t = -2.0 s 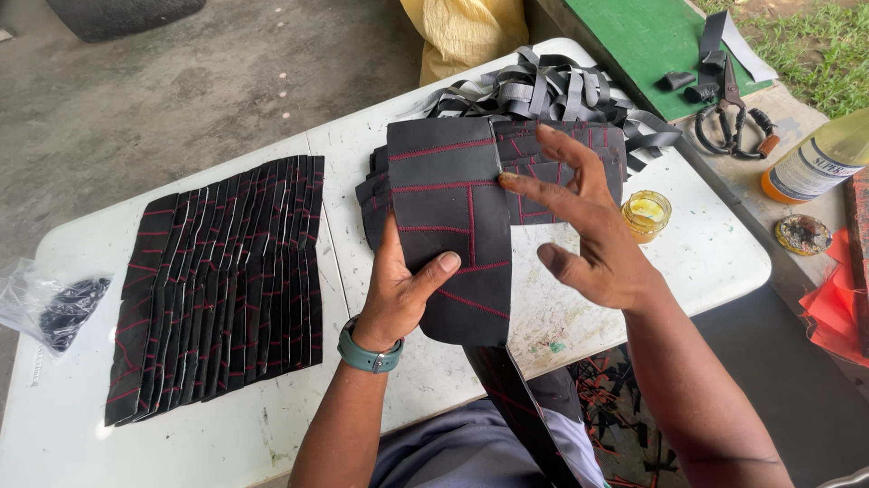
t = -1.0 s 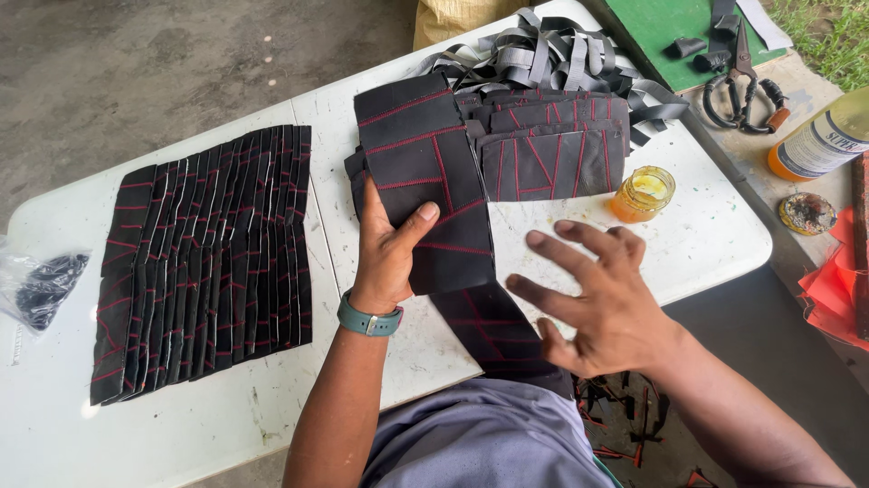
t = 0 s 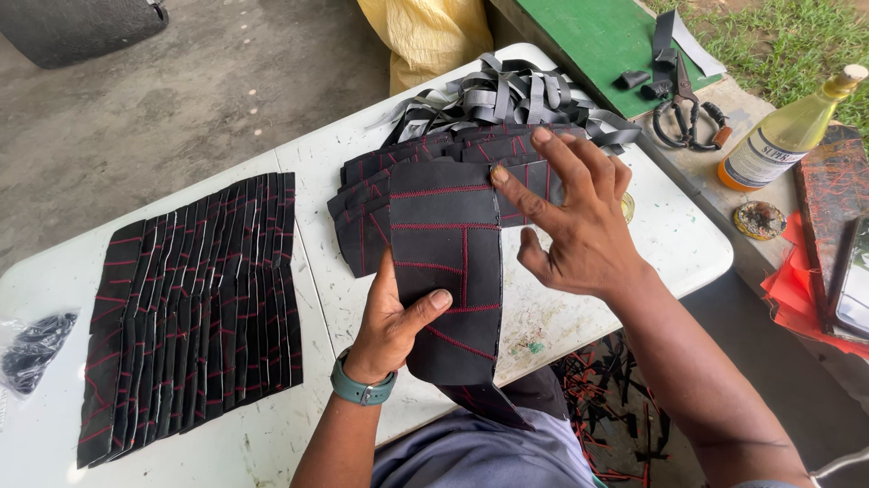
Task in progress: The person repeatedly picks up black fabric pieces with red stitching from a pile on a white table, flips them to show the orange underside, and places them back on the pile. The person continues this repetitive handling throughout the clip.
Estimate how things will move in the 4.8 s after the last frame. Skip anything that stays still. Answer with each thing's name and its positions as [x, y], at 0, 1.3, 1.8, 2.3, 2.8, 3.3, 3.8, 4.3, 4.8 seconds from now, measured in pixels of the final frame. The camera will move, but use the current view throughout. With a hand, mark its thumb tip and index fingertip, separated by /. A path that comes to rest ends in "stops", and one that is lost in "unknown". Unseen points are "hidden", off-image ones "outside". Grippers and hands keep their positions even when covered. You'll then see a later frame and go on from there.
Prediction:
black fabric piece with red stitching and orange underside: [448, 298] [429, 287] [453, 266] [440, 275] [446, 277] [449, 287] [450, 295] [449, 289] [457, 284]
left hand: [446, 291]/[428, 225] [421, 253]/[391, 205] [412, 236]/[416, 224] [447, 326]/[455, 303] [458, 333]/[449, 293] [456, 337]/[441, 287] [456, 336]/[442, 289] [453, 313]/[434, 267] [460, 288]/[436, 240]
right hand: [532, 233]/[494, 181] [514, 347]/[484, 319] [485, 316]/[510, 250] [602, 230]/[603, 189] [611, 240]/[608, 204] [555, 314]/[511, 260] [521, 310]/[482, 263] [534, 351]/[495, 298] [556, 371]/[516, 308]

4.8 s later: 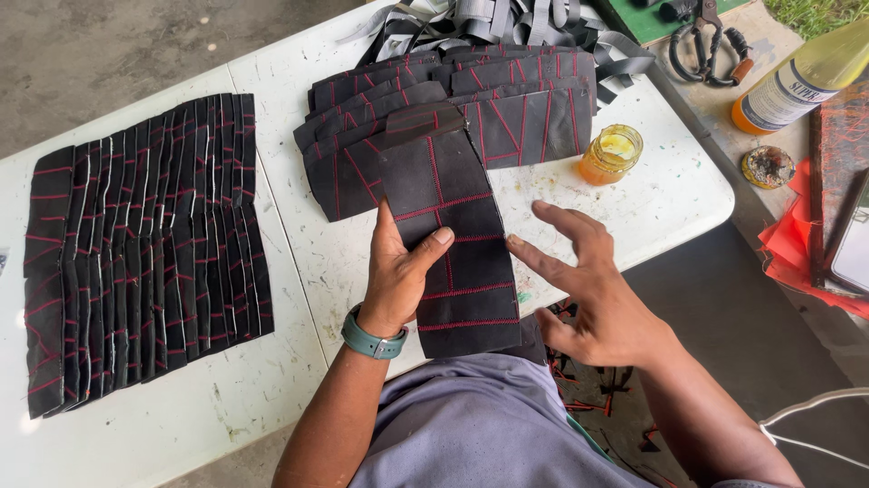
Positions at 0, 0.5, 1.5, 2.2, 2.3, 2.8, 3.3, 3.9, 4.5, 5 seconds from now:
black fabric piece with red stitching and orange underside: [445, 226] [447, 220] [449, 213] [443, 228] [443, 229] [427, 220] [35, 342] outside [38, 221] [60, 255]
left hand: [449, 231]/[422, 174] [446, 209]/[419, 159] [446, 198]/[420, 148] [442, 240]/[414, 182] [442, 241]/[414, 182] [428, 224]/[399, 164] [3, 394]/outside outside outside [39, 291]/[25, 276]
right hand: [549, 323]/[512, 255] [556, 308]/[521, 272] [561, 360]/[529, 317] [531, 283]/[506, 217] [526, 271]/[501, 204] [544, 346]/[517, 302] [542, 310]/[544, 246] [467, 300]/[452, 234] [486, 278]/[479, 212] [472, 275]/[454, 217]

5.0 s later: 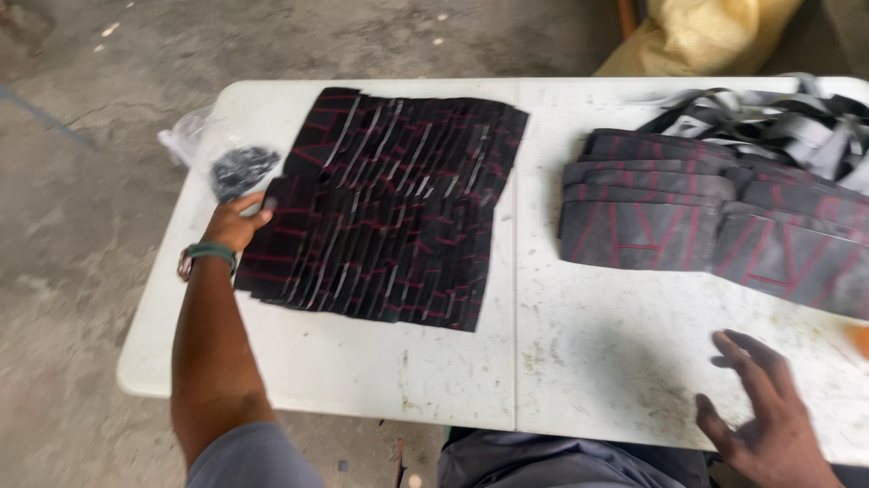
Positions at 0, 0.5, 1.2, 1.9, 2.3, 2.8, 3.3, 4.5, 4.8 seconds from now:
black fabric piece with red stitching and orange underside: [292, 187] [314, 194] stops
black fabric piece with red stitching and orange underside: [720, 240] [720, 240] [705, 260] [721, 314] [728, 313] [725, 314] [732, 316] [729, 320] [757, 311]
pile of black fabric pieces with red stitching: [726, 198] [726, 198] [715, 220] [723, 285] [735, 276] stops
left hand: [270, 211]/[260, 193] [487, 199]/[477, 177] [651, 196]/[605, 168] [684, 352]/[656, 287] [692, 370]/[670, 300] [698, 325]/[684, 280] [766, 306]/[763, 242] [789, 297]/[794, 254] [809, 280]/[814, 237]
right hand: [696, 400]/[713, 338] [725, 343]/[787, 283] [752, 347]/[827, 287] outside outside outside outside outside outside

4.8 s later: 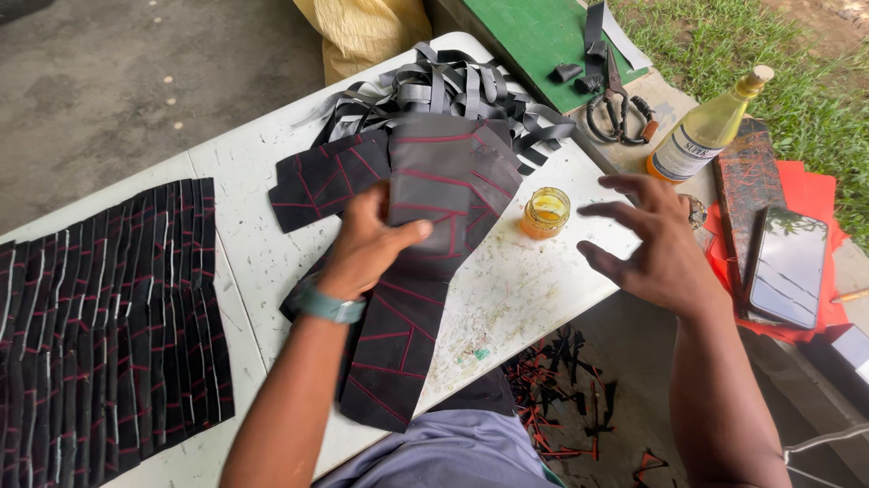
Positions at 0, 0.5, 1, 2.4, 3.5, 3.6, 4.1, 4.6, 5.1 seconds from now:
black fabric piece with red stitching and orange underside: [418, 264] [393, 311] [380, 318] [381, 280] [363, 283] [366, 287] [386, 291] [375, 291] [375, 304]
left hand: [430, 224]/[423, 189] [380, 279]/[372, 225] [366, 285]/[343, 218] [383, 296]/[379, 258] [352, 268]/[332, 232] [349, 266]/[328, 229] [396, 336]/[390, 300] [396, 344]/[383, 302] [387, 343]/[365, 295]
right hand: [581, 256]/[579, 212] [542, 277]/[470, 173] [499, 284]/[442, 180] [462, 303]/[441, 213] [443, 339]/[420, 285] [448, 339]/[431, 283] [438, 317]/[453, 243] [555, 230]/[553, 211] [554, 230]/[560, 209]

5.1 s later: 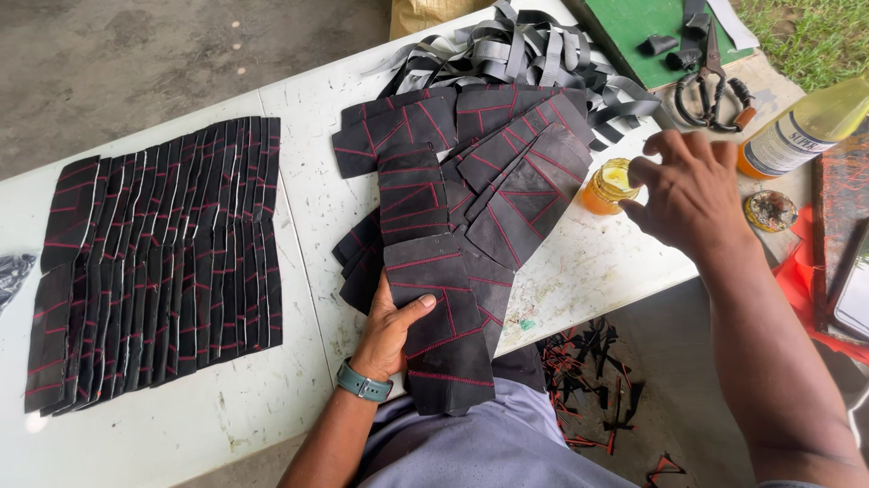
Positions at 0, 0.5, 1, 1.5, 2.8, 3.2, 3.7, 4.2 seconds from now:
left hand: [432, 299]/[415, 251] [436, 289]/[416, 246] [431, 270]/[409, 231] [417, 240]/[387, 198] [424, 285]/[408, 240] [431, 283]/[414, 238] [421, 273]/[402, 230] [407, 249]/[383, 208]
right hand: [621, 206]/[631, 184] [512, 279]/[458, 223] [503, 315]/[468, 242] [515, 337]/[485, 274] [520, 294]/[479, 219] [492, 303]/[457, 232] [519, 351]/[484, 301] [520, 351]/[484, 308]

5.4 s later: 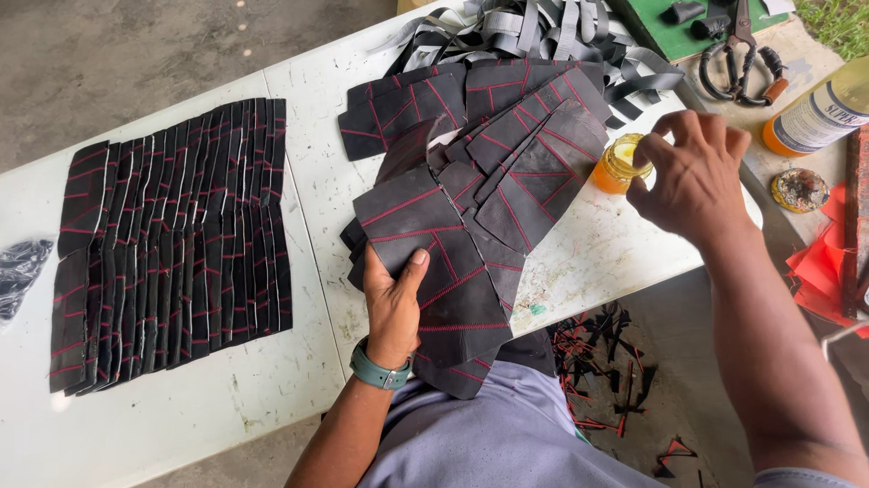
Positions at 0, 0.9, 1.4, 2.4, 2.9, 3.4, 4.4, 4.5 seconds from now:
black fabric piece with red stitching and orange underside: [429, 247] [422, 232] [392, 227] outside outside outside [108, 222] [109, 227]
left hand: [423, 251]/[405, 218] [416, 229]/[393, 194] [366, 215]/[337, 170] outside outside outside [59, 280]/[56, 269] [58, 289]/[55, 276]
right hand: [627, 189]/[631, 166] [549, 322]/[516, 300] [561, 328]/[563, 278] [554, 319]/[573, 254] [556, 313]/[577, 248] [544, 306]/[561, 240] [537, 292]/[530, 226] [534, 291]/[527, 226]

